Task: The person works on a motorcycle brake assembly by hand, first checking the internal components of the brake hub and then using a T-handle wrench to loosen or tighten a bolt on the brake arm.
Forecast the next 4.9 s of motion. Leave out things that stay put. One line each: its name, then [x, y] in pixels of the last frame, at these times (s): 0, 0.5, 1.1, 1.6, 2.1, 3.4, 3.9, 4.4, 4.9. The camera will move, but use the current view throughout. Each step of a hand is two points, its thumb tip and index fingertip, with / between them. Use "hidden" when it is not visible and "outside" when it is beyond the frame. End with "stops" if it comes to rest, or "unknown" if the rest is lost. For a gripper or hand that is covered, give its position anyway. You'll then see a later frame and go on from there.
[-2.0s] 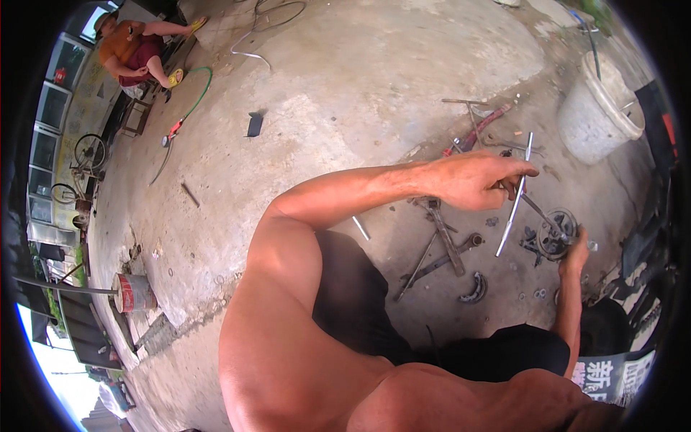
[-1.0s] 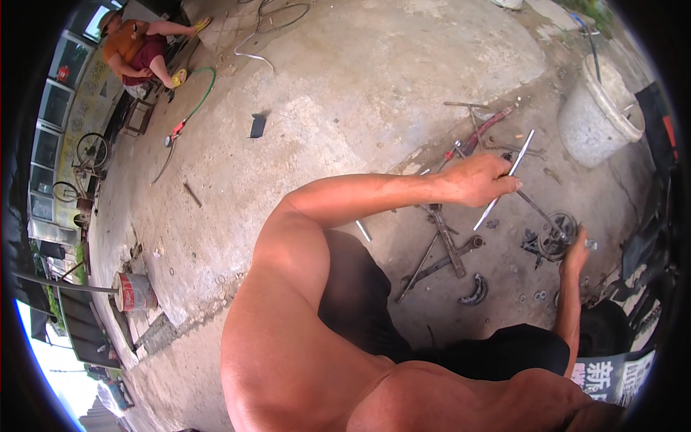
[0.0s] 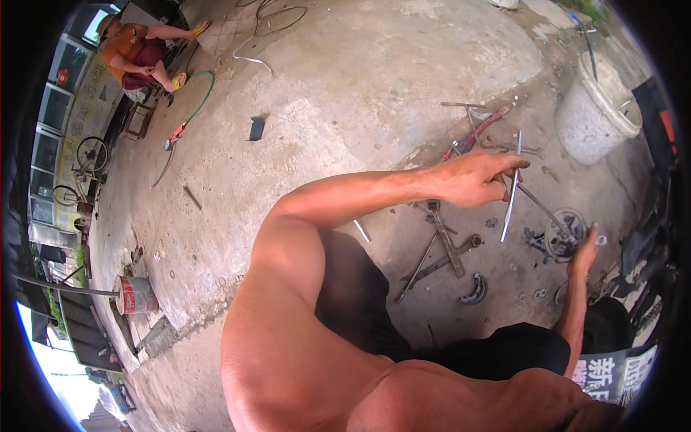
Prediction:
chrome T-handle socket wrench: [534, 202] [524, 204] [514, 205] [513, 218] [503, 196] [515, 203] [516, 185] [423, 265] [424, 267]
round metal drum brake plate: [565, 234] [563, 233] [563, 230] [554, 232] [564, 221] [558, 227] [560, 225] [549, 228] [515, 250]
silver brake arm lever: [591, 240] [589, 241] [587, 237] [578, 229] [585, 229] [580, 235] [582, 233] [575, 223] [544, 221]
left hand: [508, 191]/[523, 156] [507, 168]/[494, 197] [506, 193]/[508, 188] [488, 218]/[511, 220] [504, 172]/[508, 189] [501, 196]/[511, 175] [501, 176]/[499, 188] [429, 266]/[421, 259] [515, 238]/[517, 226]
right hand: [595, 224]/[585, 225] [591, 225]/[587, 227] [594, 220]/[580, 229] [583, 213]/[566, 226] [590, 212]/[579, 220] [590, 221]/[574, 227] [590, 218]/[576, 221] [580, 203]/[564, 211] [538, 198]/[523, 208]

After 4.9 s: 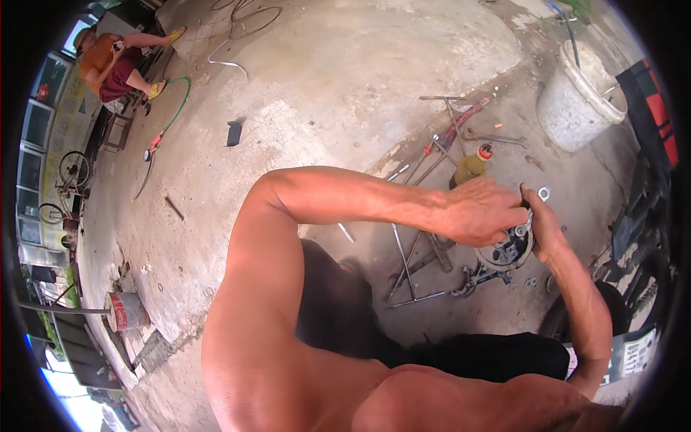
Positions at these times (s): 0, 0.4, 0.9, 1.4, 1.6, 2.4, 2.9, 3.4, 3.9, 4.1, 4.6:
round metal drum brake plate: [504, 242] [481, 253] [481, 248] [476, 247] [486, 246] [492, 233] [504, 215] [520, 220] [532, 211] stops
silver brake arm lever: [532, 211] [518, 216] [514, 217] [517, 216] [518, 215] [523, 213] hidden hidden hidden hidden hidden
left hand: [503, 230]/[505, 218] [494, 246]/[492, 241] [496, 243]/[498, 233] [491, 243]/[494, 235] [501, 239]/[507, 230] [492, 226]/[483, 233] [498, 196]/[497, 200] [518, 203]/[516, 211] [527, 171]/[538, 194] [536, 170]/[550, 196] [531, 166]/[543, 190]
right hand: [525, 188]/[509, 199] [508, 200]/[489, 209] [508, 198]/[489, 206] [496, 204]/[479, 213] [507, 202]/[486, 210] [519, 179]/[490, 201] [536, 186]/[519, 186] [540, 220]/[530, 206] [575, 210]/[557, 204] [573, 212]/[561, 194] [572, 197]/[554, 181]

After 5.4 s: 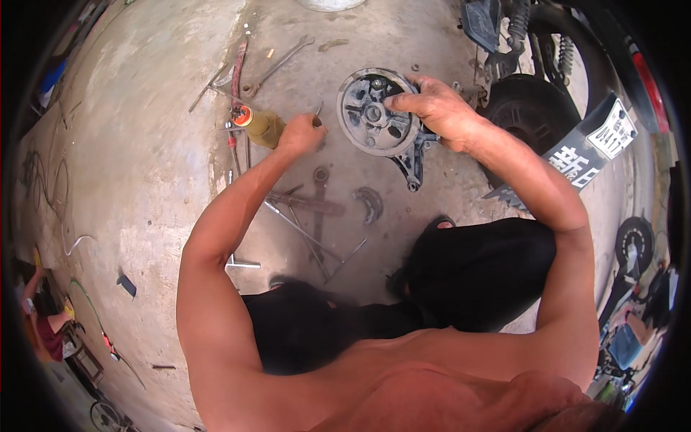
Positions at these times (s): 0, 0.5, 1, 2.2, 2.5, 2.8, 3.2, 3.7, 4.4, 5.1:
round metal drum brake plate: [378, 112] [410, 129] [410, 172] [452, 198] [453, 196] [453, 197] [457, 191] [463, 188] [466, 191] [461, 202]
silver brake arm lever: [317, 116] hidden hidden [348, 123] [406, 141] [434, 147] [450, 152] [445, 164] [447, 156] [412, 148]
left hand: [326, 126]/[320, 125] [331, 119]/[330, 111] [331, 118]/[334, 110] [341, 132]/[343, 122] [410, 140]/[411, 134] [436, 147]/[445, 123] [434, 149]/[424, 140] [435, 170]/[429, 169] [442, 148]/[448, 151] [419, 134]/[425, 136]
right hand: [387, 101]/[379, 92] [416, 129]/[415, 114] [416, 171]/[417, 155] [462, 203]/[462, 179] [464, 199]/[459, 183] [463, 192]/[456, 185] [467, 181]/[462, 181] [471, 183]/[466, 172] [477, 178]/[468, 172] [474, 209]/[459, 181]

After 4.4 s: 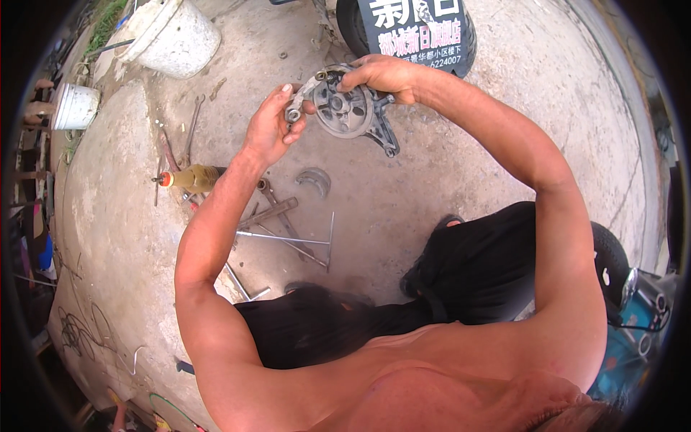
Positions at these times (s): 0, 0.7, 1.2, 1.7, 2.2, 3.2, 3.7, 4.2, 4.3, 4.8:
round metal drum brake plate: [344, 104] [343, 115] [323, 122] [304, 75] [309, 71] [350, 117] [351, 118] [341, 75] [334, 76] [326, 77]
silver brake arm lever: [304, 93] [282, 111] hidden hidden hidden [310, 132] [312, 127] [287, 121] [299, 119] [320, 122]
left hand: [290, 90]/[304, 89] [274, 98]/[287, 95] [298, 111]/[313, 121] [265, 77]/[276, 80] [291, 89]/[288, 99] [330, 130]/[329, 130] [332, 125]/[331, 128] [277, 128]/[288, 104] [285, 133]/[296, 101] [313, 128]/[324, 132]
right hand: [338, 87]/[337, 89] [356, 110]/[331, 102] [343, 99]/[303, 121] [326, 34]/[315, 28] [338, 51]/[338, 38] [342, 112]/[334, 129] [336, 124]/[330, 129] [338, 87]/[332, 96] [332, 89]/[326, 98] [325, 91]/[322, 104]

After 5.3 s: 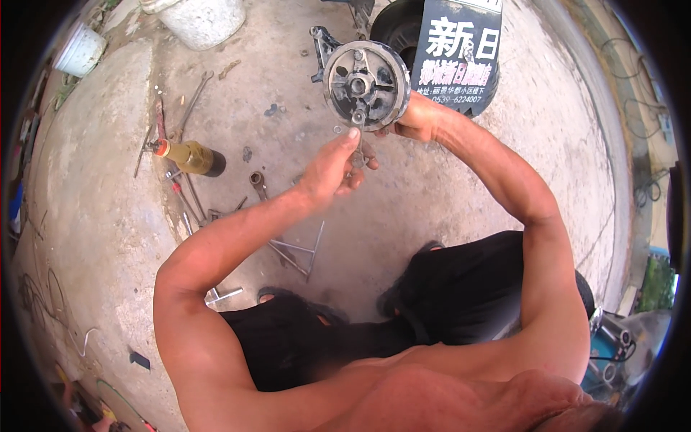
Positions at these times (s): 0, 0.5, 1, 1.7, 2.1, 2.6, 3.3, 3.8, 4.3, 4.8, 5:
round metal drum brake plate: [365, 86] [390, 93] [374, 89] [374, 75] [370, 53] [361, 45] [371, 56] [380, 61] [374, 47] [382, 51] [379, 54]
silver brake arm lever: [357, 138] [371, 145] [353, 139] [347, 126] [336, 115] [328, 111] [338, 119] [339, 115] [339, 108] [345, 108] [345, 102]
left hand: [352, 128]/[372, 145] [367, 136]/[377, 159] [351, 127]/[360, 133] [343, 116]/[358, 120] [330, 105]/[354, 98] [317, 100]/[348, 92] [334, 110]/[343, 101] [339, 108]/[339, 103] [340, 97]/[354, 119] [347, 98]/[357, 122] [338, 100]/[335, 129]
right hand: [359, 99]/[355, 108] [397, 126]/[381, 107] [383, 115]/[370, 104] [394, 127]/[372, 104] [384, 114]/[368, 96] [382, 103]/[384, 88] [396, 114]/[380, 90] [397, 141]/[376, 119] [389, 83]/[357, 86] [393, 87]/[365, 89] [390, 88]/[363, 85]

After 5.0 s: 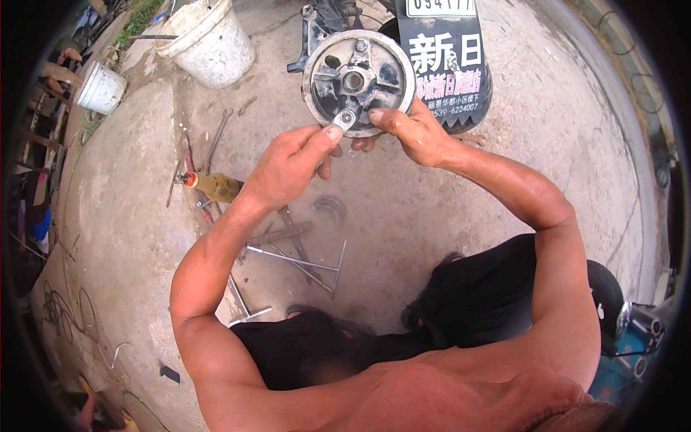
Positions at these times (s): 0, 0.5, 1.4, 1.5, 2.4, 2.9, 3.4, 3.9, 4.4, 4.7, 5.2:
round metal drum brake plate: [357, 83] [352, 77] [354, 79] [352, 81] [355, 71] [352, 72] [347, 74] [343, 78] [339, 85] [338, 88] hidden
silver brake arm lever: [338, 129] [335, 136] [335, 135] [334, 136] [334, 124] [333, 123] [330, 124] [326, 132] [326, 140] [326, 144] hidden
small metal nut: hidden hidden hidden hidden hidden [279, 140] [306, 118] [325, 111] [332, 119] [331, 122] [331, 126]
left hand: [330, 128]/[335, 153] [331, 127]/[353, 161] [334, 120]/[352, 155] [334, 124]/[347, 159] [289, 167]/[298, 159] [280, 140]/[291, 128] [299, 124]/[304, 111] [318, 115]/[323, 107] [320, 121]/[319, 113] [323, 130]/[322, 118] [324, 134]/[326, 121]
right hand: [370, 112]/[350, 112] [363, 107]/[349, 112] [357, 115]/[348, 110] [356, 115]/[347, 112] [357, 101]/[348, 100] [354, 98]/[347, 100] [349, 101]/[340, 99] [344, 108]/[336, 109] [341, 116]/[334, 119] [342, 119]/[334, 121] unknown

